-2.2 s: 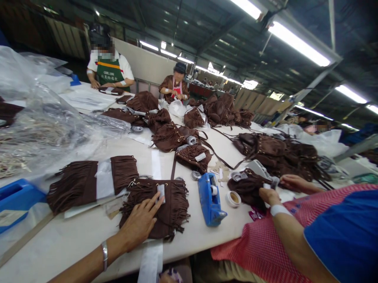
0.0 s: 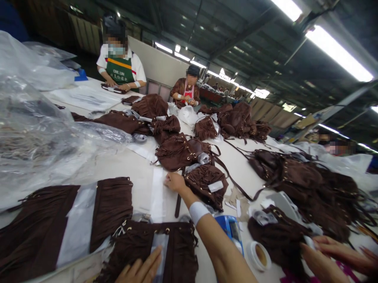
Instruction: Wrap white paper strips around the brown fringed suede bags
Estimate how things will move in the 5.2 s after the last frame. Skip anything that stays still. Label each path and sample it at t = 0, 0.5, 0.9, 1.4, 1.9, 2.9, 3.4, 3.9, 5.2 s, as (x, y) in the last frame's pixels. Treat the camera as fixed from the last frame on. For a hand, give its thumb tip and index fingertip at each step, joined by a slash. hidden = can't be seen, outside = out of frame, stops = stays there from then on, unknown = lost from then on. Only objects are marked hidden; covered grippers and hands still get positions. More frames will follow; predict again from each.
white paper strip: (158, 253) (156, 280) outside outside outside hidden hidden outside (151, 275)
right hand: (166, 183)/(166, 180) (174, 211)/(174, 211) outside outside outside outside outside outside outside

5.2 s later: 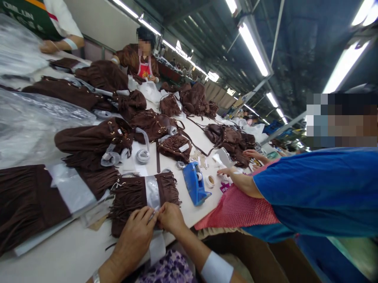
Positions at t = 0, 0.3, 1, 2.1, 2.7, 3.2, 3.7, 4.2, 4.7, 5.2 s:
piece of clear tape: hidden hidden hidden (211, 196) (173, 220) (150, 215) (150, 210) hidden hidden hidden
left hand: (148, 224)/(158, 213) (151, 223)/(158, 214) (148, 224)/(156, 215) (148, 224)/(155, 215) (152, 224)/(161, 213) (147, 224)/(152, 198) (144, 210)/(155, 195) (145, 213)/(157, 196) (148, 208)/(156, 195) (146, 211)/(157, 197)
right hand: (160, 213)/(159, 216) (159, 214)/(159, 216) (197, 212)/(198, 210) (208, 197)/(208, 203) (180, 219)/(178, 217) (155, 219)/(152, 219) (150, 217)/(150, 222) (148, 218)/(155, 210) (151, 220)/(151, 220) (150, 222)/(151, 228)

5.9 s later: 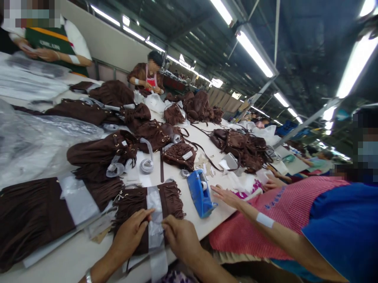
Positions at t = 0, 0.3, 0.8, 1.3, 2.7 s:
left hand: (147, 221)/(156, 211) (148, 210)/(147, 206) (161, 201)/(152, 212) (157, 203)/(150, 211) (134, 248)/(129, 259)
right hand: (165, 228)/(161, 229) (166, 207)/(164, 204) (164, 209)/(164, 209) (167, 207)/(165, 206) (154, 203)/(153, 191)

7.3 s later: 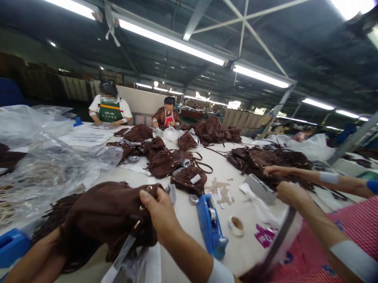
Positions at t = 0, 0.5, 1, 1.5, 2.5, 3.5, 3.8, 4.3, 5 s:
brown fringed suede bag: (112, 219) (96, 271) (93, 276) (92, 280) (99, 279) (103, 281) (103, 279) (101, 279) (100, 281)
right hand: (143, 191)/(142, 192) outside/(106, 282) (170, 194)/(168, 189) (183, 204)/(182, 203) (139, 254)/(134, 247) outside (140, 275)/(143, 279) (137, 278)/outside outside/(129, 279)

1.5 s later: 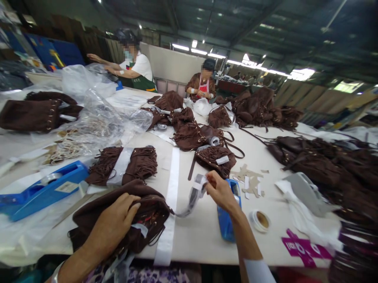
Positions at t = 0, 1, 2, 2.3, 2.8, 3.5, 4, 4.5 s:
brown fringed suede bag: (121, 216) (125, 218) stops
left hand: (139, 203)/(141, 202) (143, 213)/(145, 209) (131, 265)/(144, 242) (128, 267)/(137, 257) (123, 278)/(132, 273) (132, 265)/(129, 271) (121, 271)/(124, 254) (135, 249)/(136, 240)
right hand: (206, 182)/(205, 181) (158, 211)/(155, 204) (164, 261)/(163, 249) (157, 230)/(159, 232) (155, 229)/(152, 235) (142, 240)/(149, 225) (141, 233)/(139, 222) (136, 250)/(129, 243)

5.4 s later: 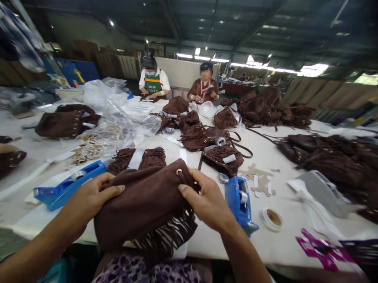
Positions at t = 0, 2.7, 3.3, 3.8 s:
brown fringed suede bag: (146, 208) (180, 190) (176, 195) (177, 193)
left hand: (126, 186)/(123, 186) (163, 189)/(165, 192) (166, 178)/(165, 178) (169, 171)/(167, 175)
right hand: (184, 186)/(182, 184) (196, 174)/(197, 166) (197, 185)/(198, 173) (191, 166)/(188, 169)

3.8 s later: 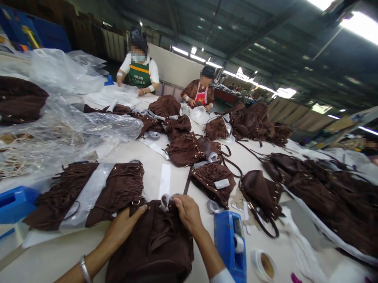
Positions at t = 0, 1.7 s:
brown fringed suede bag: (152, 244) (154, 211)
right hand: (177, 199)/(173, 200) (174, 208)/(175, 218)

